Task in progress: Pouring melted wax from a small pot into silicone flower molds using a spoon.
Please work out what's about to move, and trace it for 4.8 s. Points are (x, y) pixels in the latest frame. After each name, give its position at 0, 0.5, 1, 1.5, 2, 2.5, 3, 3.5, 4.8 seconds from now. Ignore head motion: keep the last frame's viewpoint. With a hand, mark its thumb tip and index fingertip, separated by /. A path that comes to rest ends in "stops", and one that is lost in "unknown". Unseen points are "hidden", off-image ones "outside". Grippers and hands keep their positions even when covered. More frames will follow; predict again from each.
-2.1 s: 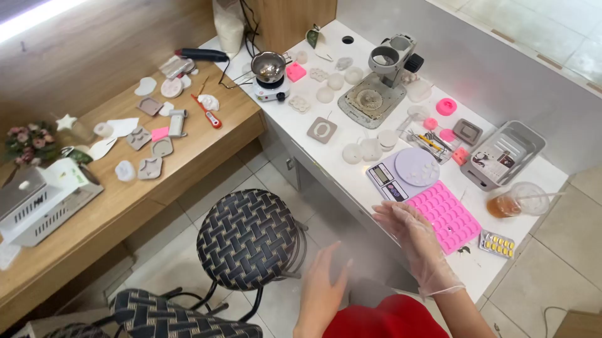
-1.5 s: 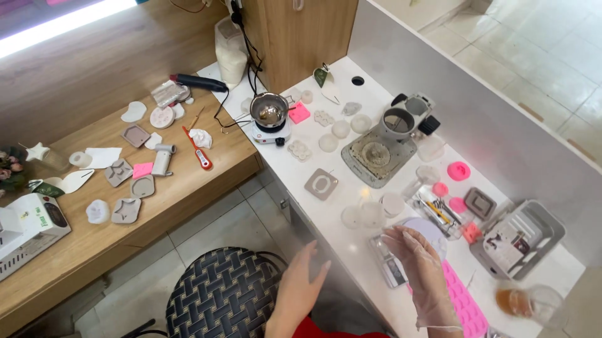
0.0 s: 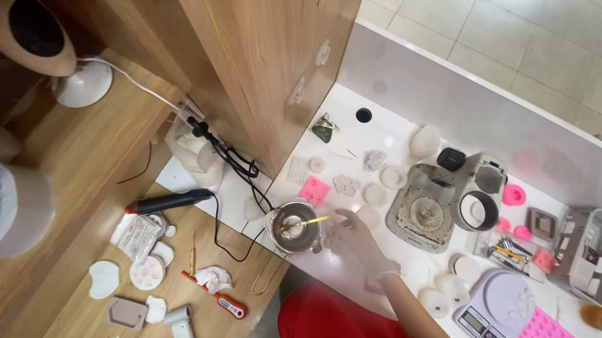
gold spoon: (306, 223) (291, 212) (287, 213) (301, 227) (302, 222) (309, 223) (315, 232) (330, 232) (335, 228)
right hand: (330, 223)/(336, 210) (310, 218)/(313, 210) (307, 210)/(307, 209) (314, 222)/(312, 217) (311, 216)/(308, 216) (331, 216)/(323, 217) (344, 223)/(334, 227) (359, 225)/(348, 229) (363, 224)/(352, 225)

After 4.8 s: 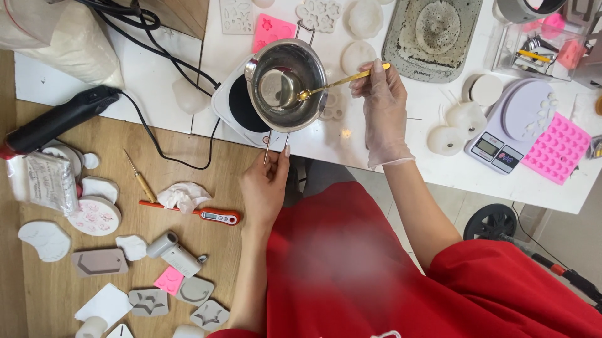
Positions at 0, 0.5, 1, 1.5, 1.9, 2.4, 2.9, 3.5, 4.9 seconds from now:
small steel melting pot: (287, 85) (278, 90) (256, 92) (262, 89) (259, 85) (258, 78) (247, 81) (230, 67) (239, 70)
gold spoon: (340, 83) (316, 92) (277, 85) stops
whitish oblong silicone flower mold: (333, 105) (333, 105) (334, 94) (328, 89) outside outside outside stops
whitish scalloped silicone flower mold: (318, 14) (318, 14) (318, 14) (318, 14) (318, 14) (318, 14) (313, 2) (323, 60) (327, 85)
left hand: (285, 152)/(284, 169) (280, 154)/(282, 173) (267, 151)/(271, 170) (271, 147)/(272, 163) (268, 142)/(269, 160) (266, 137)/(267, 152) (260, 140)/(260, 153) (251, 126)/(256, 146) (253, 133)/(256, 148)
right hand: (379, 62)/(362, 71) (354, 69)/(338, 77) (344, 98)/(345, 62) (332, 97)/(341, 70) outside outside outside (329, 47)/(321, 44) unknown

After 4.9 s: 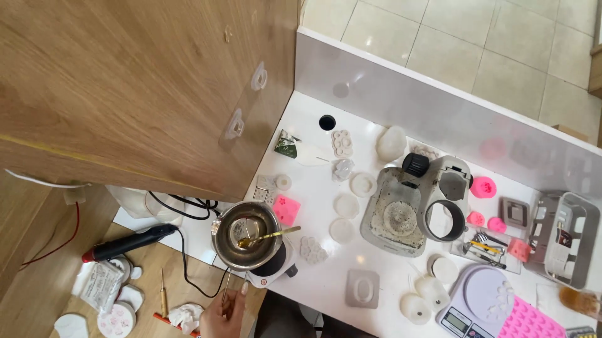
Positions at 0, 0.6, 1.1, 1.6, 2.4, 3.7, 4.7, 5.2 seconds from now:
small steel melting pot: (247, 236) (245, 261) (252, 287) (261, 286) (273, 271) (262, 264) (255, 267) (253, 269)
gold spoon: (269, 236) (269, 236) (269, 236) (285, 267) (309, 258) (340, 250) (344, 253) (328, 260)
left hand: (243, 290)/(242, 303) (244, 326)/outside outside outside (272, 324)/outside (264, 319)/(266, 334) (260, 320)/(261, 336) (258, 322)/outside

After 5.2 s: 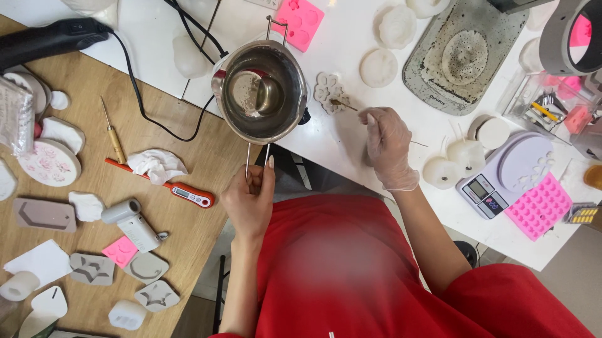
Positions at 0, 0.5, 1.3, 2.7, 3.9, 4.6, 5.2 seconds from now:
small steel melting pot: (262, 92) (268, 96) (282, 103) (267, 88) (274, 92) (289, 97) (278, 90)
gold spoon: (350, 107) (339, 99) (314, 108) (369, 104) (365, 89) (320, 102) (340, 94)
left hand: (267, 161)/(269, 180) (269, 164)/(270, 179) (275, 171)/(271, 184) (267, 157)/(269, 174) (271, 159)/(273, 176) (282, 162)/(278, 178) (278, 158)/(278, 177)
right hand: (373, 111)/(364, 119) (401, 96)/(378, 100) (363, 90)/(343, 100) (412, 96)/(395, 103) (424, 82)/(401, 87) (366, 82)/(348, 93) (389, 77)/(368, 87)

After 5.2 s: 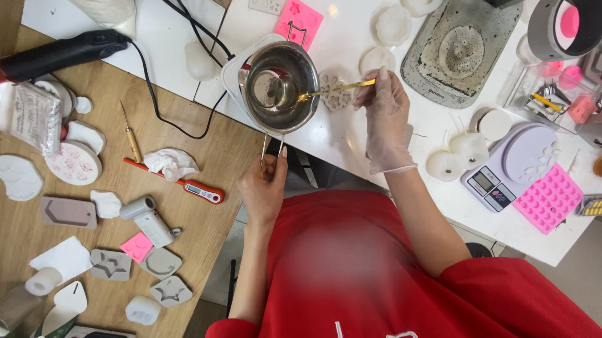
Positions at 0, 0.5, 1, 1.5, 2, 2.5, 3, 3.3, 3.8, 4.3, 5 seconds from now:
small steel melting pot: (279, 87) (266, 83) (269, 84) (267, 85) (268, 86) (268, 88) (291, 93) (295, 93) (297, 93) (284, 90) (281, 91)
gold spoon: (339, 89) (370, 93) (368, 97) (359, 97) (356, 100) (357, 97) (328, 89) (327, 95) (337, 97) (373, 93) (362, 96)
left hand: (281, 153)/(281, 172) (270, 149)/(273, 167) (271, 149)/(273, 167) (269, 150)/(272, 167) (269, 151)/(272, 168) (270, 151)/(273, 170) (287, 157)/(288, 173) (290, 156)/(286, 172) (291, 156)/(290, 172) (283, 154)/(284, 172) (281, 155)/(280, 173)
right hand: (385, 70)/(366, 81) (416, 82)/(400, 88) (410, 84)/(393, 91) (390, 91)/(375, 99) (381, 99)/(368, 106) (389, 92)/(375, 101) (370, 80)/(350, 87) (370, 77)/(352, 88) (381, 77)/(364, 88) (420, 81)/(401, 89) (394, 87)/(379, 95)

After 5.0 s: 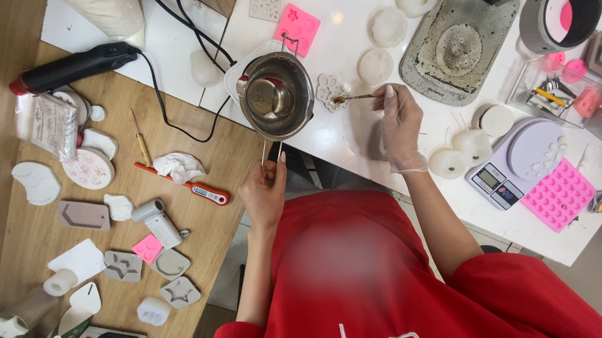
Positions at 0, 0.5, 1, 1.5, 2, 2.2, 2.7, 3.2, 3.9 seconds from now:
small steel melting pot: (277, 96) (276, 97) (283, 97) (291, 98) (287, 95) (283, 94) (268, 91) (267, 95) (268, 98)
gold spoon: (357, 97) (356, 97) (334, 92) (320, 102) (331, 91) (346, 85) (363, 88) (355, 88) (344, 93)
right hand: (389, 86)/(375, 95) (384, 94)/(373, 103) (385, 74)/(363, 84) (360, 81)/(345, 93) (376, 69)/(358, 82) (395, 67)/(376, 77) (407, 73)/(391, 82) (387, 76)/(372, 84) (367, 91)/(359, 99)

